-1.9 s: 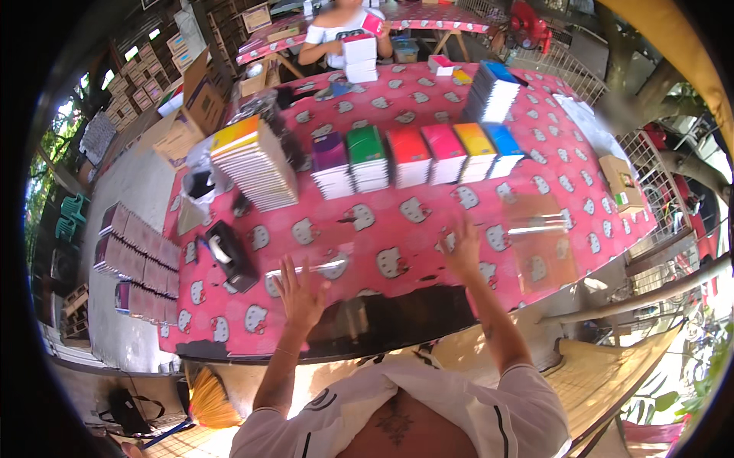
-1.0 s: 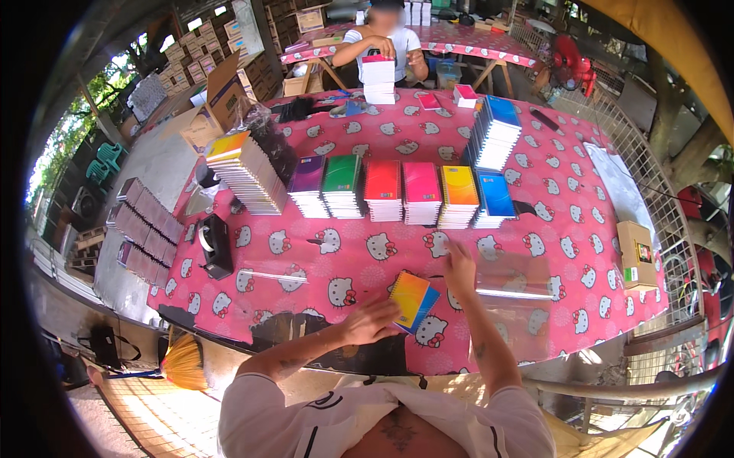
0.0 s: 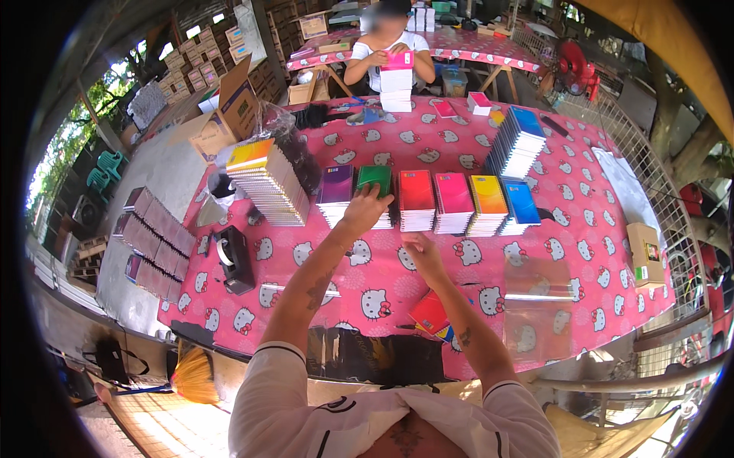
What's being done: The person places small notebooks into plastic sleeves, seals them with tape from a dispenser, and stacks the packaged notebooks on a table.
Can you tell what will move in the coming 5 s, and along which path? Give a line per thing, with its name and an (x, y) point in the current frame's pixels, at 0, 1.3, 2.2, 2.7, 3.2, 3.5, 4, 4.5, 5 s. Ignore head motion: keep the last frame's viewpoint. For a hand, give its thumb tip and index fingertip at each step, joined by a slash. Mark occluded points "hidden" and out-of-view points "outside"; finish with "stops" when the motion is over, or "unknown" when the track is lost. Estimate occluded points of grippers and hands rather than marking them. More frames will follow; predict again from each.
bundle of small spiral notebooks: (434, 315) (434, 315) (435, 310) (427, 308) (417, 332) (411, 326) (405, 324) (406, 332) (402, 336)
left hand: (383, 207)/(391, 192) (410, 229)/(413, 229) (344, 197)/(337, 190) (421, 299)/(414, 279) (401, 354)/(403, 324) (407, 344)/(393, 300) (406, 347)/(394, 305) (401, 355)/(397, 309) (406, 358)/(402, 318)
right hand: (406, 246)/(405, 238) (456, 292)/(449, 280) (450, 302)/(469, 290) (438, 295)/(437, 293) (447, 335)/(449, 302) (406, 348)/(434, 308) (393, 346)/(416, 313) (395, 349)/(415, 320) (393, 350)/(409, 314)

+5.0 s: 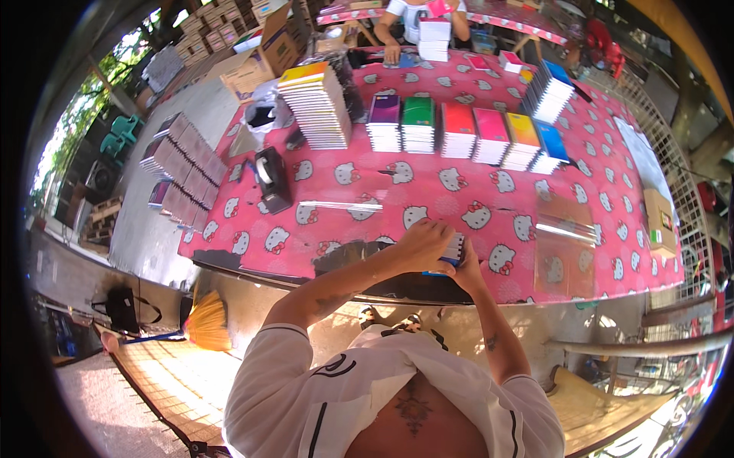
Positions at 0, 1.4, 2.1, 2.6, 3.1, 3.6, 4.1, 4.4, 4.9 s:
bundle of small spiral notebooks: (445, 252) (354, 213) (354, 213) (355, 211) (356, 213) (359, 211) (352, 211) stops
clear plastic sleeve: (339, 208) (354, 231) (341, 231) (348, 216) (353, 199) (357, 208) (347, 209) stops
left hand: (449, 273)/(447, 230) (330, 210)/(329, 215) (317, 223)/(319, 215) (325, 195)/(324, 196) (359, 176)/(357, 174) (343, 208)/(345, 208) (342, 222)/(346, 215) (340, 223)/(342, 213) (272, 195)/(272, 194)
right hand: (434, 267)/(451, 232) (389, 228)/(389, 228) (370, 229)/(367, 217) (333, 245)/(337, 221) (337, 243)/(337, 221) (334, 245)/(337, 224) (343, 235)/(348, 210) (358, 233)/(358, 214) (355, 235)/(356, 217)

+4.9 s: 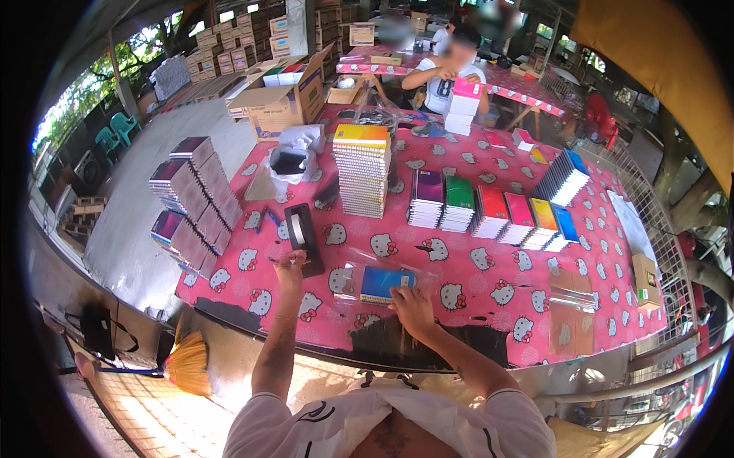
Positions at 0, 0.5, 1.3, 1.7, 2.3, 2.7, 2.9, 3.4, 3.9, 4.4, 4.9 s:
left hand: (302, 255)/(300, 254) (356, 280)/(354, 281) (376, 297)/(378, 289) (307, 259)/(298, 256) (327, 274)/(330, 266) (368, 277)/(373, 270) (376, 273)/(379, 267) (395, 268)/(372, 233) (379, 265)/(382, 254) (377, 257)/(375, 248) (385, 292)/(383, 268)
right hand: (392, 309)/(396, 292) (392, 308)/(395, 295) (404, 246)/(398, 258) (400, 284)/(398, 270) (373, 292)/(374, 278) (372, 291)/(375, 272) (400, 296)/(407, 271) (394, 291)/(391, 274) (393, 264)/(388, 252) (386, 268)/(379, 258) (394, 289)/(390, 273)

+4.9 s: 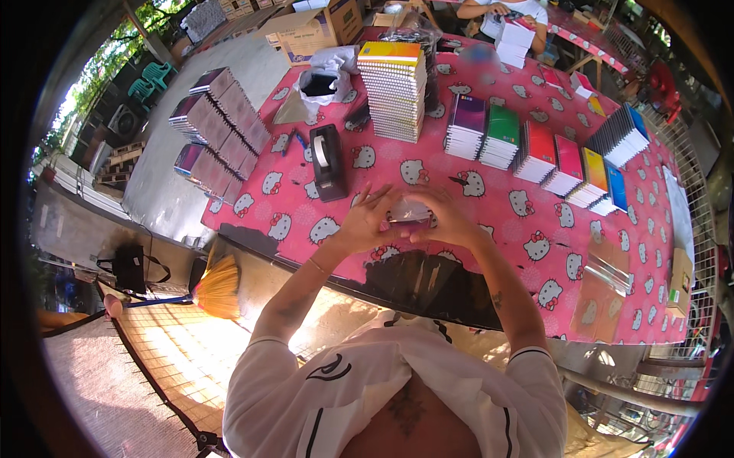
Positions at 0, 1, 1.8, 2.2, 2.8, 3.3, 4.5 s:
bundle of small spiral notebooks: (409, 218) (414, 211) (408, 213) (422, 210) (418, 226) (405, 229) (412, 235)
clear plastic sleeve: (409, 215) (414, 211) (408, 213) (422, 210) (418, 226) (400, 230) (412, 235)
left hand: (403, 224)/(402, 197) (324, 177)/(322, 176) (403, 197)/(396, 197) (425, 220)/(419, 179) (403, 224)/(396, 199) (326, 179)/(326, 180) (421, 220)/(430, 203)
right hand: (412, 221)/(411, 203) (417, 201)/(424, 184) (411, 202)/(418, 184) (437, 203)/(440, 195) (417, 235)/(426, 209) (391, 238)/(396, 209) (409, 260)/(409, 231)

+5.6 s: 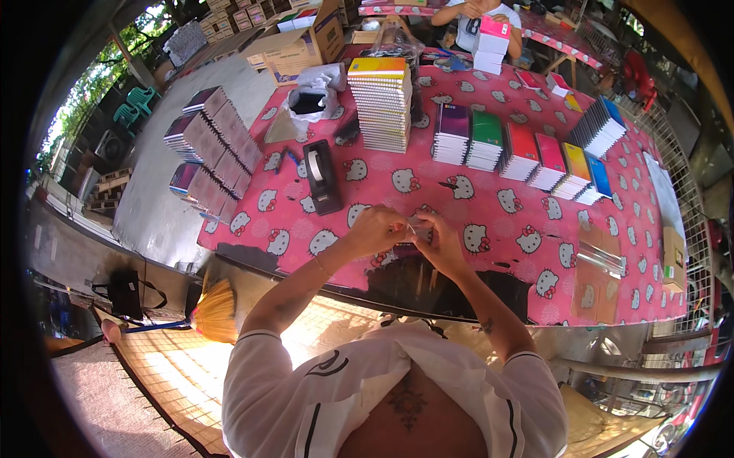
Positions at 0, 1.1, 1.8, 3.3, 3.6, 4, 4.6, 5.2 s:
bundle of small spiral notebooks: (415, 235) (407, 234) (414, 234) (193, 157) (205, 160) stops
clear plastic sleeve: (415, 235) (404, 234) (409, 235) (195, 162) hidden hidden hidden hidden
blue spiral notebook: (599, 175) (599, 175) (599, 175) (599, 175) (599, 175) (604, 163) (571, 247) (571, 247)
yellow spiral notebook: (576, 161) (576, 161) (576, 161) (576, 161) (576, 161) (575, 152) (617, 143) (542, 262)
left hand: (406, 235)/(405, 226) (322, 189)/(308, 186) (347, 207)/(345, 206) (193, 172)/(187, 176) (449, 220)/(445, 197) (564, 175)/(572, 160) (589, 162)/(600, 154) (538, 230)/(532, 220)
right hand: (416, 240)/(420, 218) (413, 230)/(415, 215) (416, 229)/(418, 215) (397, 253)/(407, 223) (503, 210)/(517, 187) (597, 191)/(599, 182) (567, 237)/(571, 227) (553, 180)/(559, 163)

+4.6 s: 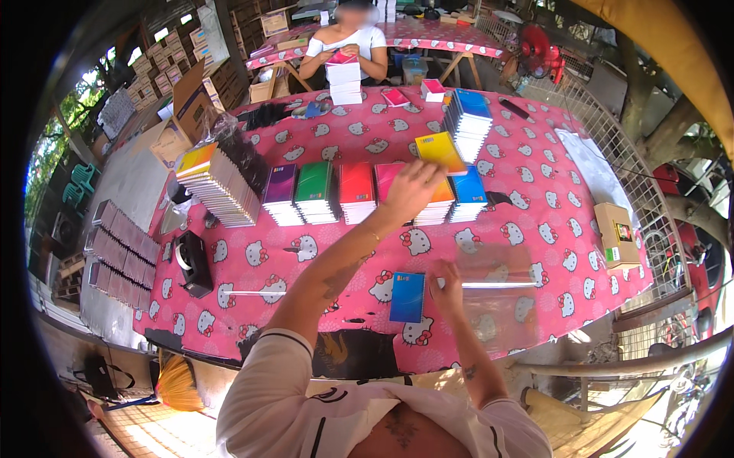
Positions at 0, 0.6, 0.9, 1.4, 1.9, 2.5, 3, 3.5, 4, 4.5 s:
yellow spiral notebook: (439, 152) (388, 316) (383, 328) stops
pink spiral notebook: (389, 179) (390, 182) (380, 202) (395, 304) hidden hidden hidden hidden hidden hidden
red spiral notebook: (357, 182) (357, 182) (340, 185) (391, 314) stops
yellow spiral notebook: hidden (424, 183) (424, 183) (438, 182) (406, 310) stops
green spiral notebook: (313, 181) (313, 181) (313, 181) (320, 179) (399, 300) (391, 302) stops
purple spiral notebook: (280, 183) (280, 183) (280, 183) (280, 183) (280, 183) (273, 191) (310, 288) stops
blue spiral notebook: (468, 184) (468, 184) (468, 184) (468, 184) (468, 184) (458, 190) (462, 201) (486, 179) (471, 154) (476, 220)
left hand: (431, 181)/(442, 167) (397, 271)/(390, 262) (332, 207)/(337, 193) (344, 214)/(340, 186) (382, 308)/(387, 286) (270, 208)/(273, 181) (300, 209)/(303, 197) (305, 210)/(309, 202) (304, 212)/(306, 203) (296, 192)/(298, 177)
right hand: (431, 273)/(433, 261) (395, 214)/(396, 195) (407, 220)/(403, 209) (435, 209)/(435, 196) (453, 253)/(452, 232) (456, 217)/(459, 189) (477, 199)/(479, 191) (485, 178)/(490, 172) (490, 156)/(487, 159) (485, 205)/(487, 197)

